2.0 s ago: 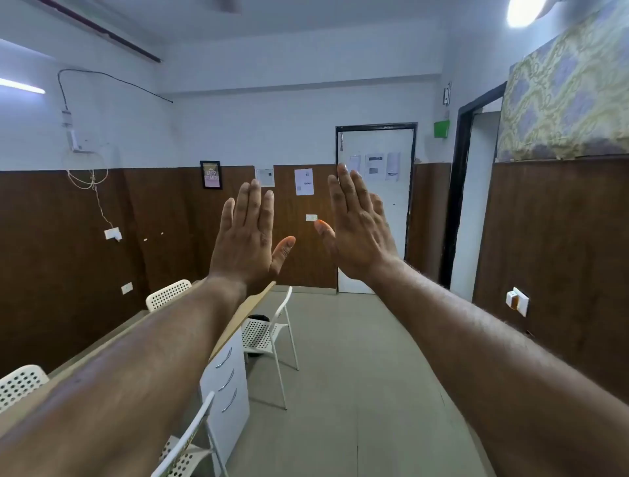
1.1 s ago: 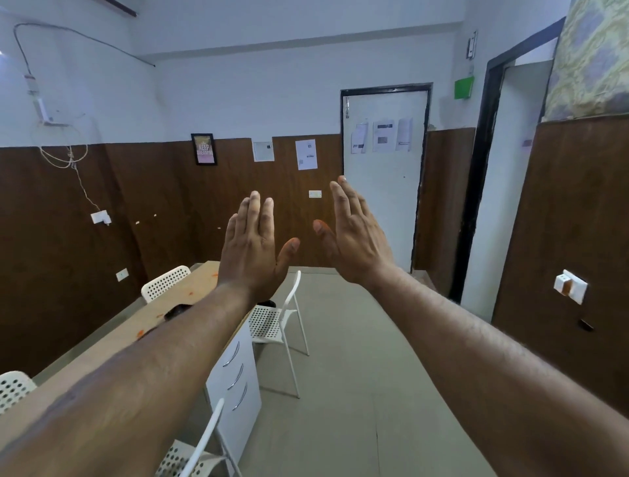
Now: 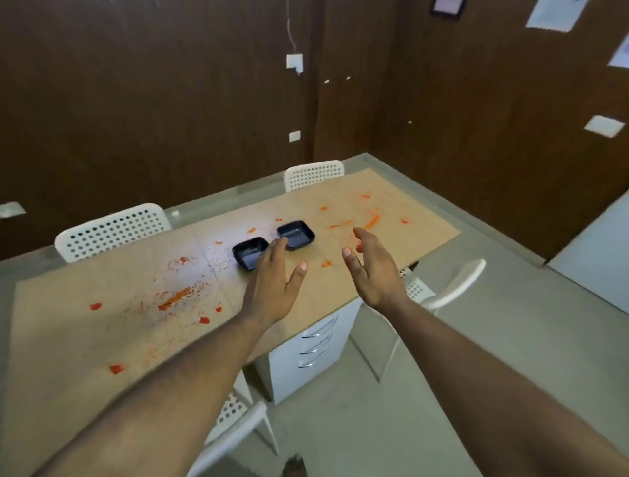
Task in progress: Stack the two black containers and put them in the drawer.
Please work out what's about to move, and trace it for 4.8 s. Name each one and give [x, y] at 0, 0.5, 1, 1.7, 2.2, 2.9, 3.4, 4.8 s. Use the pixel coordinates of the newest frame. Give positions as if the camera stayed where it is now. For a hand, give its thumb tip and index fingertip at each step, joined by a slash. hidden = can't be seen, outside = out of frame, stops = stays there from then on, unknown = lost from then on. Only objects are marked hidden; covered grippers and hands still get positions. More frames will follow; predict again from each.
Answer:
black square container: [251, 253] [255, 241] [254, 256] [284, 262] [343, 325] [347, 350] [355, 350] hidden
black square container: [296, 235] [295, 228] [295, 243] [280, 262] [338, 324] [345, 350] [351, 351] hidden
white drawer with metal handle: [316, 345] [316, 345] [316, 345] [316, 345] [316, 345] [317, 343] [323, 358] [328, 334]
left hand: [301, 262]/[284, 238] [255, 252]/[244, 249] [240, 264]/[241, 267] [267, 268]/[272, 267] [319, 329]/[330, 337] [325, 365]/[316, 342] [340, 379]/[335, 373] [293, 346]/[303, 343]
right hand: [346, 247]/[357, 230] [307, 228]/[308, 225] [312, 232]/[311, 235] [301, 247]/[296, 245] [359, 314]/[355, 316] [361, 341]/[358, 341] [367, 339]/[363, 340] [352, 329]/[347, 321]

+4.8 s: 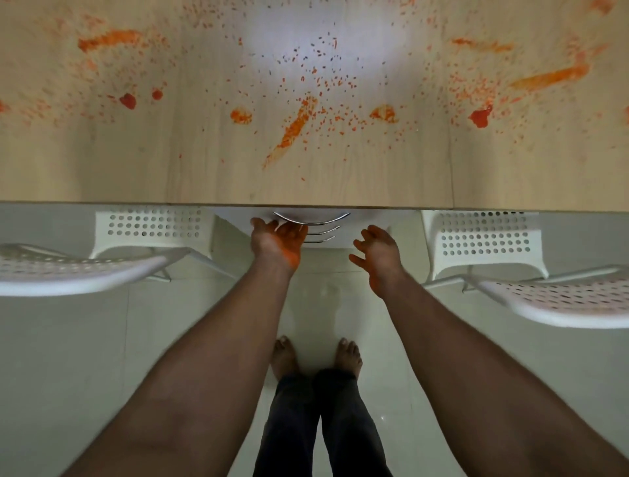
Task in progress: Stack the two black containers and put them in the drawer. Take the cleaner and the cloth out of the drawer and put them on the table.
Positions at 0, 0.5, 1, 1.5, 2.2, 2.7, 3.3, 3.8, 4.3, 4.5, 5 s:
white drawer with metal handle: [313, 217] [308, 218] [311, 235] [309, 274] [308, 284] [311, 288] [309, 284] [312, 282] stops
clear spray bottle with blue nozzle: hidden hidden [344, 248] [344, 248] [339, 268] [360, 306] [337, 252] [369, 145] [374, 119] [379, 125] [380, 126]
left hand: [259, 217]/[284, 220] [292, 221]/[299, 228] [303, 247]/[301, 222] [317, 308]/[308, 233] [317, 327]/[296, 241] [314, 339]/[295, 285] [314, 338]/[274, 278] [312, 329]/[275, 256] [314, 331]/[280, 258] [314, 330]/[281, 258] [286, 326]/[234, 257]
right hand: [360, 246]/[365, 229] [332, 243]/[318, 215] [324, 289]/[313, 257] [356, 272]/[353, 260] [335, 276]/[350, 267] [364, 301]/[382, 290] [352, 296]/[340, 248] [354, 214]/[372, 170] [360, 182]/[381, 135] [362, 183]/[384, 135] [314, 265]/[323, 252]

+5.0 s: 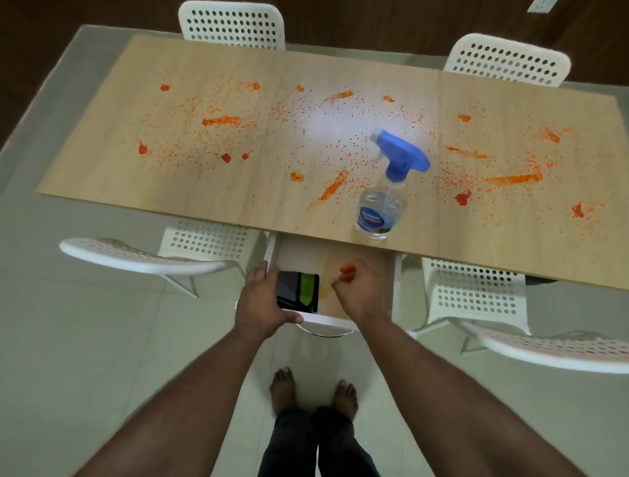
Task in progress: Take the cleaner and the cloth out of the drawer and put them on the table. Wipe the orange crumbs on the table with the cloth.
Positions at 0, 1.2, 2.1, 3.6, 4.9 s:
white drawer with metal handle: [332, 286] [331, 292] [334, 284] [330, 251] [330, 251]
folded grey and green cloth: [296, 291] [284, 229] [290, 211] [291, 209] [151, 195]
left hand: [308, 319]/[279, 267] [288, 329]/[275, 271] [293, 311]/[271, 269] [261, 220]/[252, 214] [147, 186]/[154, 186]
right hand: [333, 281]/[341, 273] [296, 229]/[301, 219] [301, 238]/[309, 235] [306, 220]/[319, 218] [145, 195]/[185, 185]

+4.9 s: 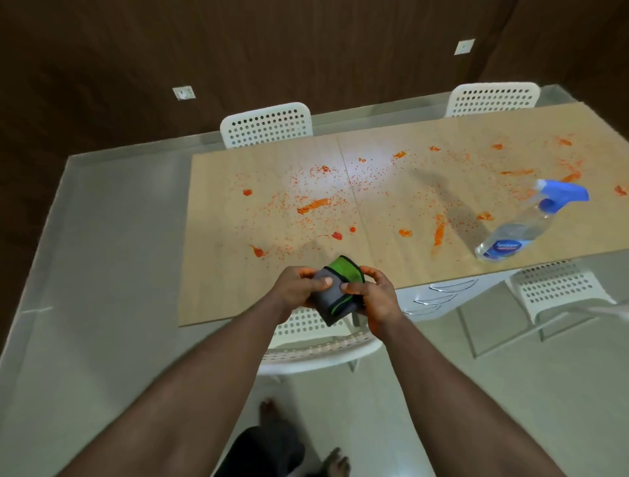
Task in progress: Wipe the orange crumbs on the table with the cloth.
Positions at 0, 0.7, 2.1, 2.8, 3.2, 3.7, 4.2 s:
folded grey and green cloth: [337, 290] [241, 270] [245, 237] [273, 244] [274, 276] [306, 227] [325, 252]
orange crumbs: [313, 206] [313, 206] [313, 206] [303, 202] [301, 198] [308, 203] [312, 206]
left hand: [329, 284]/[325, 282] [232, 243]/[230, 257] [213, 265]/[215, 219] [242, 263]/[246, 222] [266, 267]/[263, 222] [270, 274]/[270, 223] [303, 258]/[290, 213]
right hand: [340, 292]/[354, 272] [247, 266]/[251, 268] [247, 249]/[258, 229] [271, 258]/[283, 241] [271, 287]/[276, 268] [307, 237]/[310, 220] [323, 269]/[323, 245]

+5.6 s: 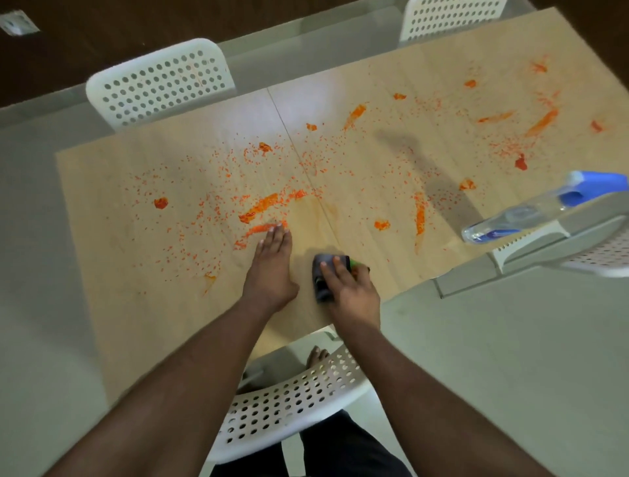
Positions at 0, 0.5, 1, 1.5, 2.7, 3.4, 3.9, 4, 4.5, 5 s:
folded grey and green cloth: [335, 276] [343, 287] [377, 223] [400, 234] [274, 297] [193, 294] [205, 234] [199, 242] [169, 268] [114, 315]
left hand: [294, 283]/[283, 227] [304, 283]/[299, 232] [349, 274]/[326, 224] [360, 277]/[332, 221] [253, 314]/[213, 249] [172, 324]/[137, 244] [166, 324]/[126, 246] [165, 326]/[121, 249] [137, 327]/[113, 241] [105, 294]/[104, 210]
right hand: [332, 307]/[327, 272] [342, 310]/[336, 273] [381, 233]/[375, 208] [404, 252]/[399, 224] [273, 321]/[260, 293] [197, 311]/[192, 276] [203, 244]/[202, 218] [199, 258]/[197, 226] [171, 283]/[165, 258] [113, 333]/[113, 298]

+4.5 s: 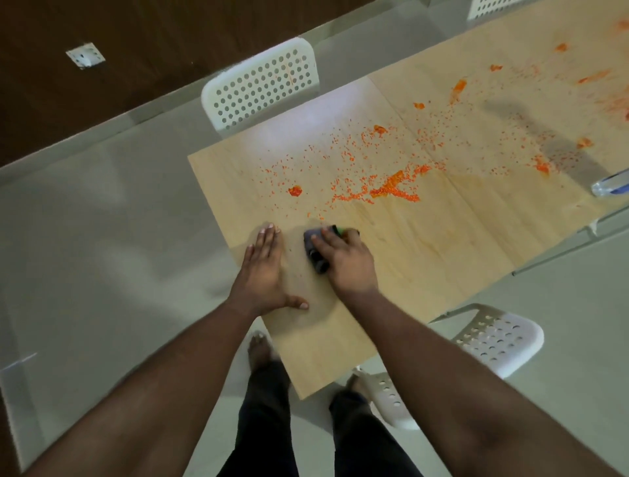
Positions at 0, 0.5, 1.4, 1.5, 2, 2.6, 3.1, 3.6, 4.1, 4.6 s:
folded grey and green cloth: [324, 248] [292, 293] [288, 296] [285, 274] [293, 200] [283, 181] [245, 176] [227, 174] [304, 143] [300, 129]
orange crumbs: [389, 186] [389, 186] [389, 186] [389, 186] [375, 183] [364, 176] [353, 167] [353, 167] [365, 163] [372, 160]
left hand: [315, 303]/[274, 226] [274, 276]/[258, 199] [270, 277]/[256, 204] [265, 277]/[253, 203] [237, 233]/[233, 165] [216, 207]/[232, 137] [205, 190]/[232, 129] [213, 183]/[234, 117] [228, 178]/[255, 109] [258, 147]/[295, 94]
right hand: [329, 262]/[318, 239] [295, 311]/[289, 278] [287, 313]/[283, 284] [285, 289]/[281, 264] [292, 214]/[299, 189] [278, 196]/[290, 174] [238, 191]/[249, 172] [216, 190]/[230, 166] [302, 155]/[318, 135] [288, 142]/[303, 126]

